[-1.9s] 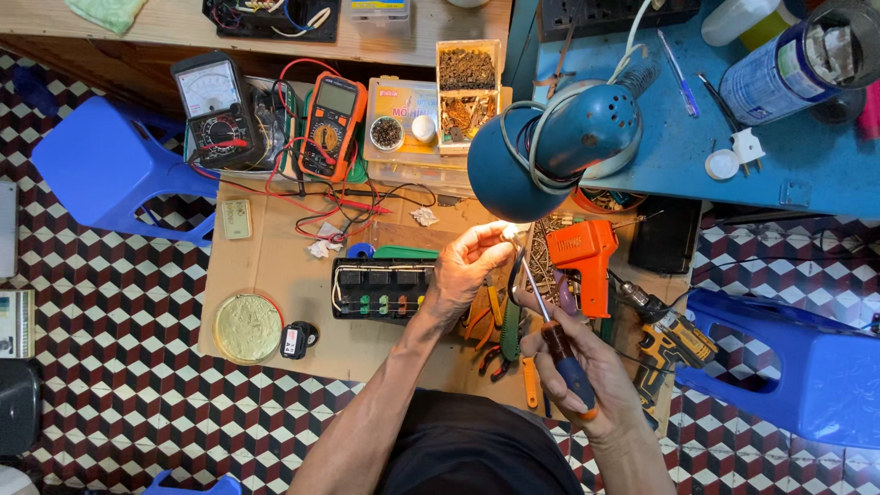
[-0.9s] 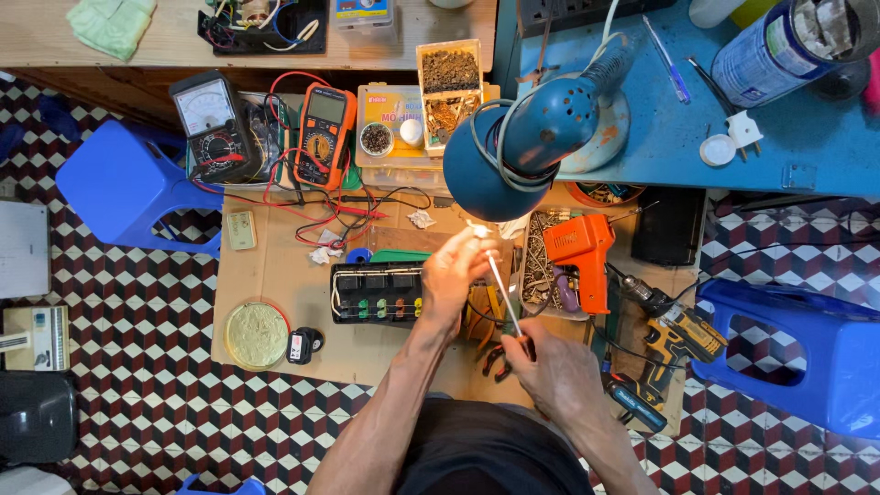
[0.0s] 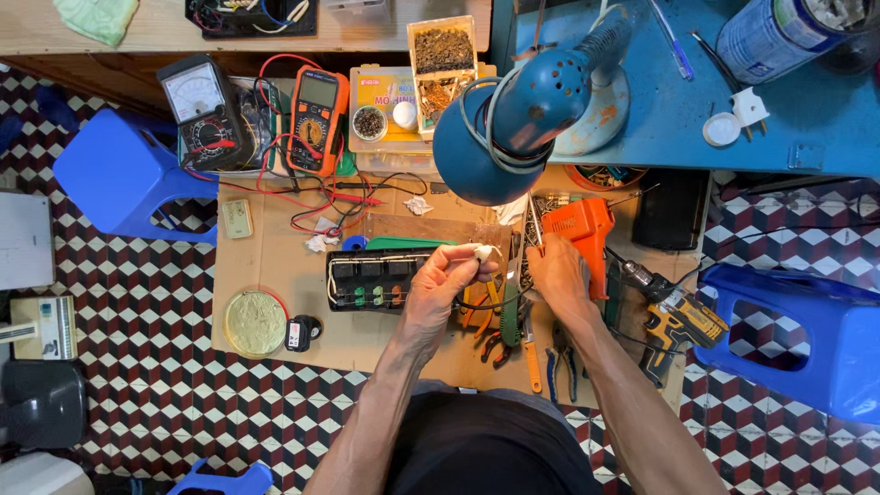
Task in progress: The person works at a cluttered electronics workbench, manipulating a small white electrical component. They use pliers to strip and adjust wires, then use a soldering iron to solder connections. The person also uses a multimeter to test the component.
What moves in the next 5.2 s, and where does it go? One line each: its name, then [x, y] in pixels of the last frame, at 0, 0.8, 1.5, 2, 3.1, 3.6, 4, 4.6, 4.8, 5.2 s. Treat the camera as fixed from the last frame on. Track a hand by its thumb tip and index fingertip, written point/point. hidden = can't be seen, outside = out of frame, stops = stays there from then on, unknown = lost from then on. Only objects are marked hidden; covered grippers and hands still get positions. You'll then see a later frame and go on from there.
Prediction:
screwdriver with blue and orange handle: [540, 241] [544, 250] [549, 261] stops
small white component with black wire: [484, 253] [484, 268] [496, 282] [491, 277] [504, 242] [498, 242] [495, 250] [440, 293] [439, 279] [460, 262]
left hand: [470, 265]/[479, 251] [470, 279]/[483, 260] [491, 301]/[496, 270] [483, 284]/[491, 259] [501, 257]/[504, 234] [500, 263]/[504, 233] [491, 262]/[500, 236] [433, 297]/[447, 294] [433, 285]/[445, 279] [449, 266]/[461, 260]
right hand: [532, 248]/[545, 253] [484, 293]/[494, 265] [513, 286]/[513, 282] [476, 289]/[504, 274] [518, 243]/[509, 251] [504, 239]/[498, 245] [505, 245]/[498, 252] [492, 297]/[486, 298] [534, 288]/[533, 290] [529, 270]/[528, 272]

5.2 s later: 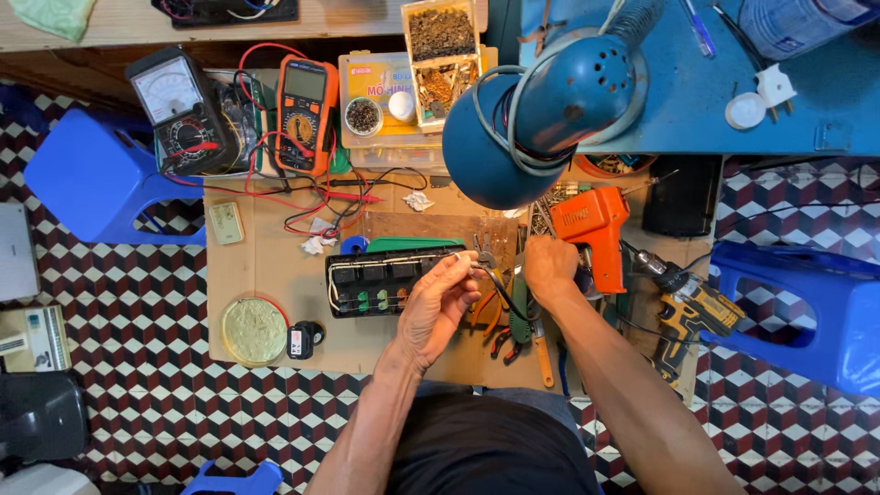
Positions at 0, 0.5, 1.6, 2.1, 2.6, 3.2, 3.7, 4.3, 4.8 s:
small white component with black wire: [470, 258] [479, 238] [496, 232] [492, 237] [486, 238] [485, 237] [501, 229] [499, 227] [505, 234]
metal loop-ended tweezers: hidden hidden [549, 285] [544, 291] [537, 284] [528, 282] [552, 295] [521, 308] [575, 270]
left hand: [459, 264]/[471, 256] [457, 238]/[470, 230] [480, 237]/[484, 227] [477, 236]/[482, 232] [472, 236]/[480, 234] [469, 237]/[478, 234] [481, 229]/[485, 223] [480, 234]/[484, 227] [486, 236]/[492, 230]
right hand: [538, 253]/[537, 255] [550, 237]/[555, 242] [520, 268]/[526, 253] [514, 276]/[516, 266] [505, 261]/[518, 258] [507, 262]/[514, 257] [521, 269]/[523, 262] [499, 271]/[505, 265] [531, 252]/[533, 252]

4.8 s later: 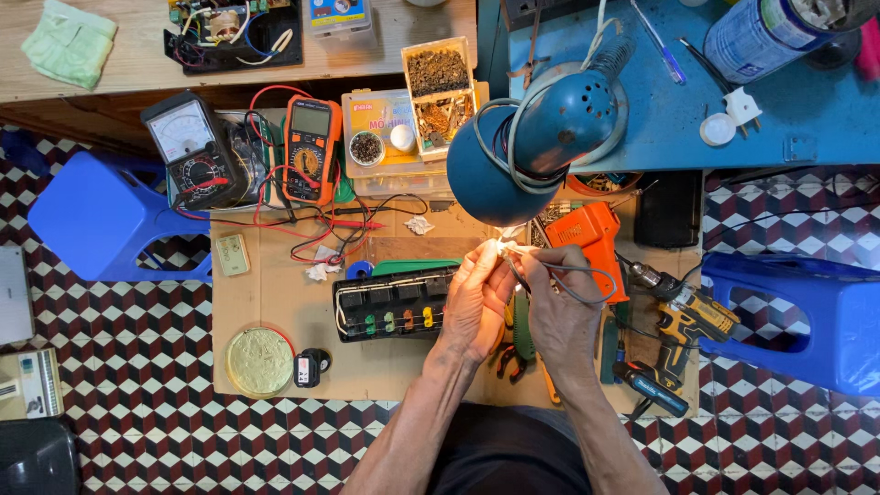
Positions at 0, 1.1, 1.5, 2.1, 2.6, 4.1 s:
small white component with black wire: [505, 247] [503, 252] [520, 249] [522, 252] [524, 253] [506, 251]
metal loop-ended tweezers: [572, 276] [593, 264] [581, 291] [603, 290] [602, 291] [566, 307]
left hand: [486, 249]/[492, 244] [490, 250]/[503, 247] [506, 252]/[513, 242] [519, 261]/[521, 244] [521, 266]/[524, 243] [502, 263]/[506, 248]
right hand: [530, 261]/[532, 261] [545, 253]/[546, 250] [533, 272]/[536, 263] [556, 269]/[556, 264] [554, 269]/[555, 265] [523, 283]/[524, 276]

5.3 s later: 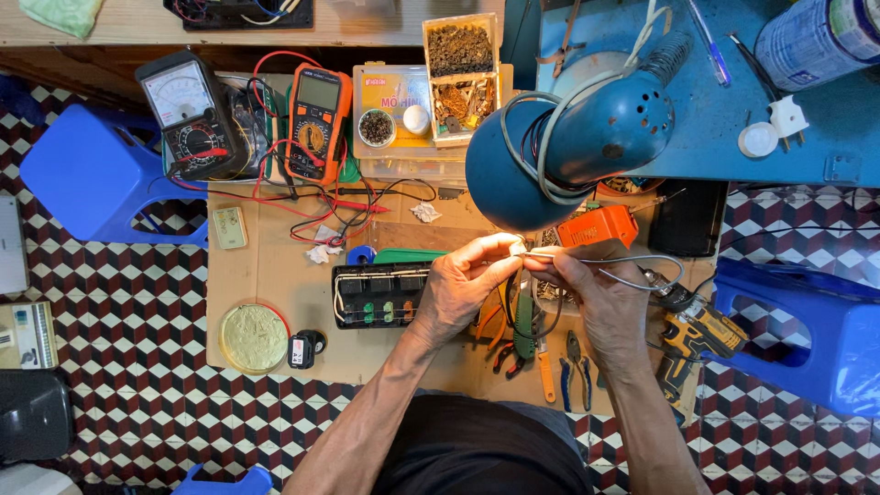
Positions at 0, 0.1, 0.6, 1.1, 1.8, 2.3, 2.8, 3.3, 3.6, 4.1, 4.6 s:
small white component with black wire: [518, 249] [516, 247] [525, 252] [526, 252] [529, 249] [542, 253] [536, 257] stops
metal loop-ended tweezers: [616, 267] [595, 282] [604, 286] [595, 259] [585, 285] [618, 303] [632, 295] [645, 280] [645, 281] [622, 321] [639, 279]
left hand: [512, 263]/[517, 242] [515, 260]/[515, 242] [521, 264]/[523, 248] [513, 257]/[525, 252] [510, 250]/[523, 247] [536, 262]/[537, 248] [531, 270]/[529, 256] [535, 276]/[530, 256] stops
right hand: [563, 260]/[557, 250] [556, 269]/[555, 262] [547, 277]/[542, 269] [547, 259]/[544, 251] [541, 267]/[542, 256] [557, 272]/[561, 260] [567, 272]/[568, 262] [580, 266]/[581, 252] [582, 268]/[577, 253] [567, 283]/[571, 273] [574, 269]/[573, 254]

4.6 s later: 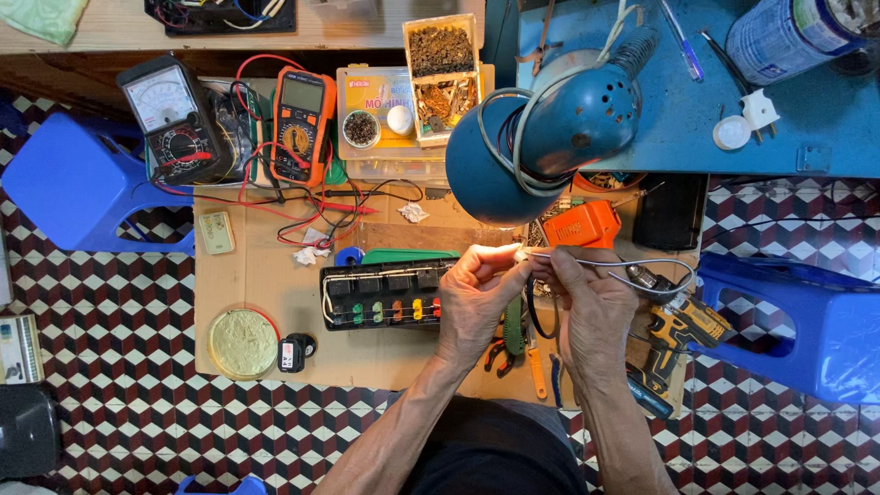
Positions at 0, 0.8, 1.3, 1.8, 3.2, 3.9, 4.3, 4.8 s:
small white component with black wire: [523, 254] [516, 254] [492, 244] [498, 262] [480, 240] [492, 248] stops
metal loop-ended tweezers: [622, 268] [609, 255] [558, 316] [611, 255] [536, 300] [557, 282] stops
left hand: [525, 271]/[518, 254] [498, 251]/[512, 251] [483, 235]/[491, 236] [492, 248]/[499, 252] [467, 234]/[485, 243] [477, 240]/[489, 242] stops
right hand: [558, 260]/[558, 246] [548, 250]/[545, 238] [506, 315]/[502, 312] [547, 247]/[549, 234] [485, 302]/[481, 297] [513, 265]/[512, 257] stops

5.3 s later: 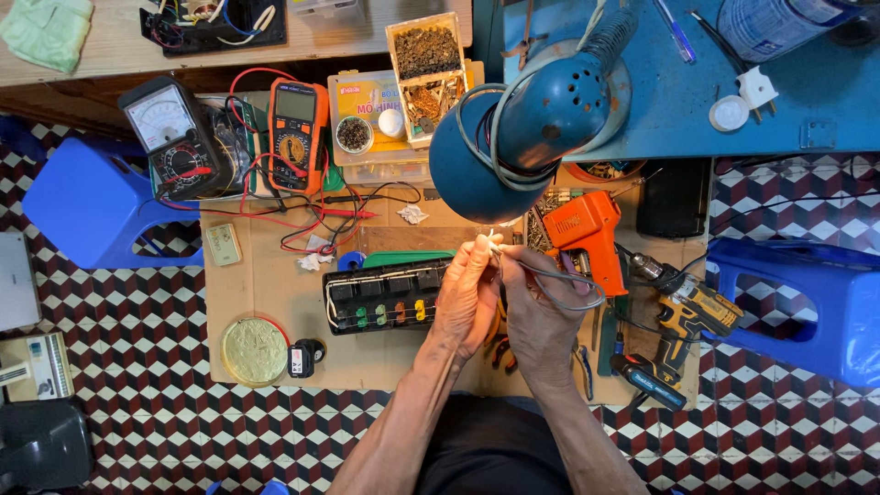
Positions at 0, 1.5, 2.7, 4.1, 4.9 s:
metal loop-ended tweezers: [557, 281] [553, 291] [552, 293] [526, 363] [511, 245]
right hand: [505, 264]/[504, 255] [500, 274]/[502, 262] [497, 273]/[499, 264] [498, 289]/[497, 268] [498, 272]/[494, 293]

